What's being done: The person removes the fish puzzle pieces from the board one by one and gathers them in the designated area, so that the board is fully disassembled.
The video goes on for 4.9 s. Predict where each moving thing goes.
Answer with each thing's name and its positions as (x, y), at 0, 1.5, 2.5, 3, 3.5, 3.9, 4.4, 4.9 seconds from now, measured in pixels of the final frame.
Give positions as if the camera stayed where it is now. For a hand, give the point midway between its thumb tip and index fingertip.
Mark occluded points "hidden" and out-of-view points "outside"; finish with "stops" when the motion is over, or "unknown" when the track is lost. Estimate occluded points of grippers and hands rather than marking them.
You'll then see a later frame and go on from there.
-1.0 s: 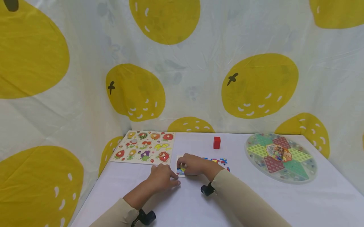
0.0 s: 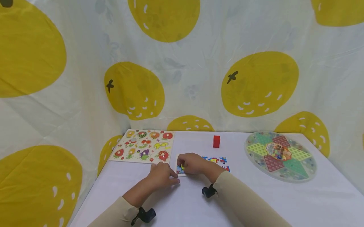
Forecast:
light blue corner puzzle piece: (180, 170) (205, 175) (205, 176) stops
right hand: (184, 171) (208, 173) (208, 175) (207, 175) (191, 171) (187, 172) stops

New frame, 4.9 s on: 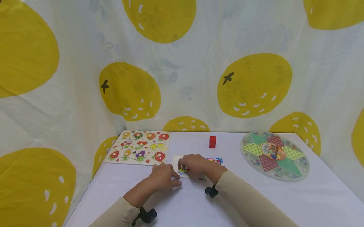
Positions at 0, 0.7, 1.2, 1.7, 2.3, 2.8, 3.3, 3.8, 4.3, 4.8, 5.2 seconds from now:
yellow and blue puzzle piece: (183, 170) (184, 170) (187, 171) (200, 173) (213, 178) stops
left hand: (184, 184) (185, 183) (184, 183) (185, 182) (187, 183) (188, 183) (189, 183) stops
right hand: (186, 175) (186, 172) (190, 170) (202, 171) (214, 177) (214, 178) (204, 171) (195, 172) (191, 174) stops

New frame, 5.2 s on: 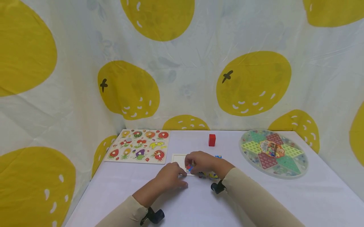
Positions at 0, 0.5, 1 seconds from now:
red and blue corner puzzle piece: (190, 168) (193, 166) (206, 165)
right hand: (192, 171) (194, 167) (207, 167)

